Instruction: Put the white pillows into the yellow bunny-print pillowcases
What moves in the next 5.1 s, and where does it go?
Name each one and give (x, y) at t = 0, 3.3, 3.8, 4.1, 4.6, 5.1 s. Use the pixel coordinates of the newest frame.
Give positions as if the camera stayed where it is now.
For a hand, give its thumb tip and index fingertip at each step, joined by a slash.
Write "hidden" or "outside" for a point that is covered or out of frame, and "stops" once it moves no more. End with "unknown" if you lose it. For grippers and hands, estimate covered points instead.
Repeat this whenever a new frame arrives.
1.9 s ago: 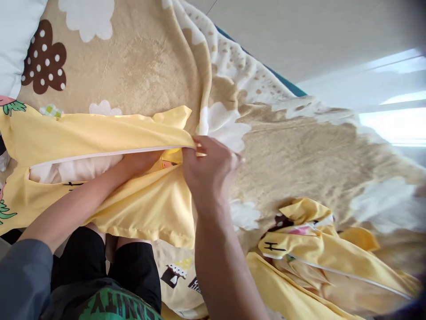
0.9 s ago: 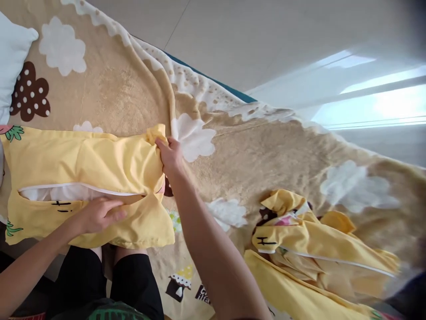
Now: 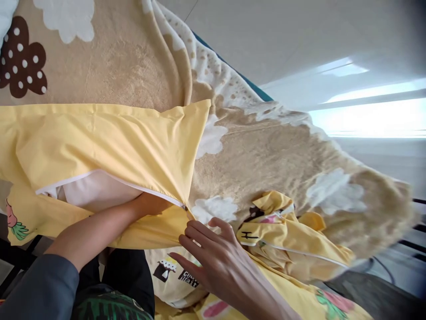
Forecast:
yellow bunny-print pillowcase with pillow: (97, 173) (119, 177) (135, 151) (167, 128) (163, 127) (174, 110)
white pillow: (97, 191) (107, 188) hidden hidden hidden hidden
left hand: (162, 207)/(173, 204) (26, 156)/(30, 161) unknown
right hand: (173, 245)/(184, 252) (208, 207)/(202, 203) (280, 164)/(262, 181) (241, 117)/(264, 104) (209, 125)/(236, 112) (203, 130)/(229, 116)

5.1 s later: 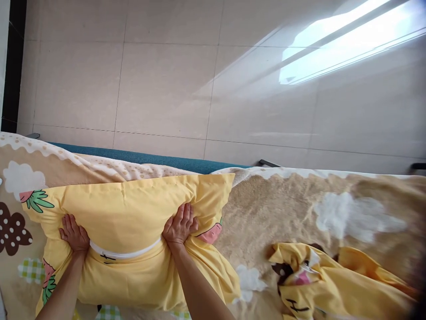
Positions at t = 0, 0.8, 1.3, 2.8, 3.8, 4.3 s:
yellow bunny-print pillowcase with pillow: (130, 240) (130, 240) (130, 240) (130, 240) (141, 255) (152, 254)
left hand: (80, 226)/(69, 214) (80, 226)/(70, 215) (80, 226)/(70, 214) (80, 225)/(70, 214) (56, 235)/(42, 225) unknown
right hand: (170, 217)/(182, 204) (171, 216)/(182, 205) (170, 216)/(182, 204) (170, 215)/(182, 202) (186, 221)/(190, 206) outside/(354, 317)

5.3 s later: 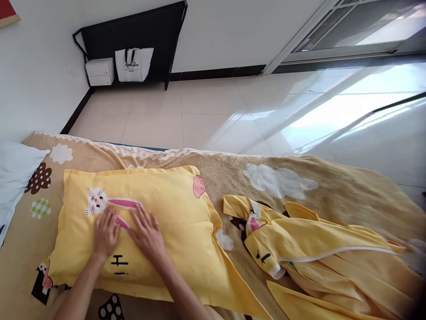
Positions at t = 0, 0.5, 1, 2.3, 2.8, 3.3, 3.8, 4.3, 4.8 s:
left hand: (116, 227)/(117, 211) (62, 252)/(62, 236) (128, 189)/(130, 180) (67, 261)/(60, 243) (68, 209)/(72, 212) (53, 203)/(50, 200) (61, 238)/(61, 243) (58, 244)/(54, 254) (56, 246)/(56, 252)
right hand: (133, 226)/(131, 208) (231, 297)/(223, 272) (128, 195)/(124, 186) unknown

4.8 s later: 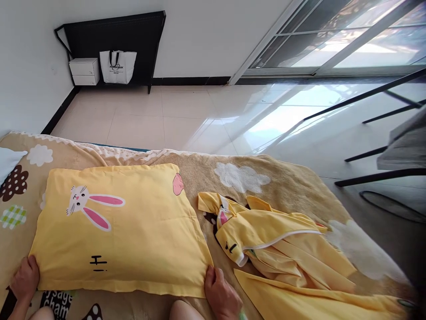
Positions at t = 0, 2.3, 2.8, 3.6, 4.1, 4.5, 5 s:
right hand: (208, 266)/(211, 276) (211, 273)/(212, 279) (211, 274)/(212, 279) (127, 236)/(123, 218) (186, 247)/(185, 232) (141, 212)/(138, 199) (167, 176)/(168, 171)

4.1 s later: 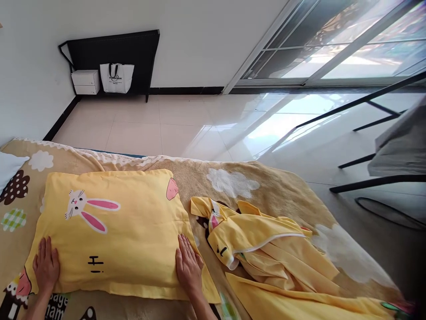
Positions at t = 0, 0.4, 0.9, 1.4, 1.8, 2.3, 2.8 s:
left hand: (52, 249)/(46, 238) (81, 205)/(80, 194) (77, 183)/(75, 177) (70, 178)/(64, 172) (69, 178)/(63, 172) (69, 177)/(63, 171) (72, 179)/(67, 173)
right hand: (178, 249)/(178, 235) (135, 214)/(133, 202) (162, 181)/(162, 175) (168, 187)/(166, 174) (169, 189)/(167, 176) (168, 189)/(167, 176) (165, 182)/(165, 176)

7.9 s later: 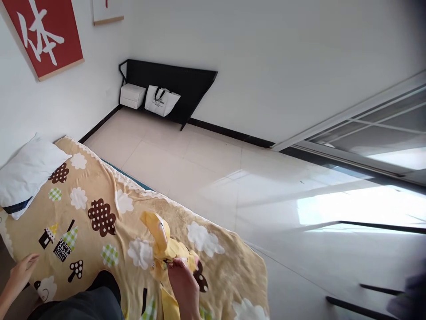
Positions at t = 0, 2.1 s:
empty yellow bunny-print pillowcase: (166, 253) (51, 248)
left hand: (38, 257)/(40, 257) (41, 250)/(48, 244)
right hand: (181, 263)/(173, 261) (52, 201)/(67, 211)

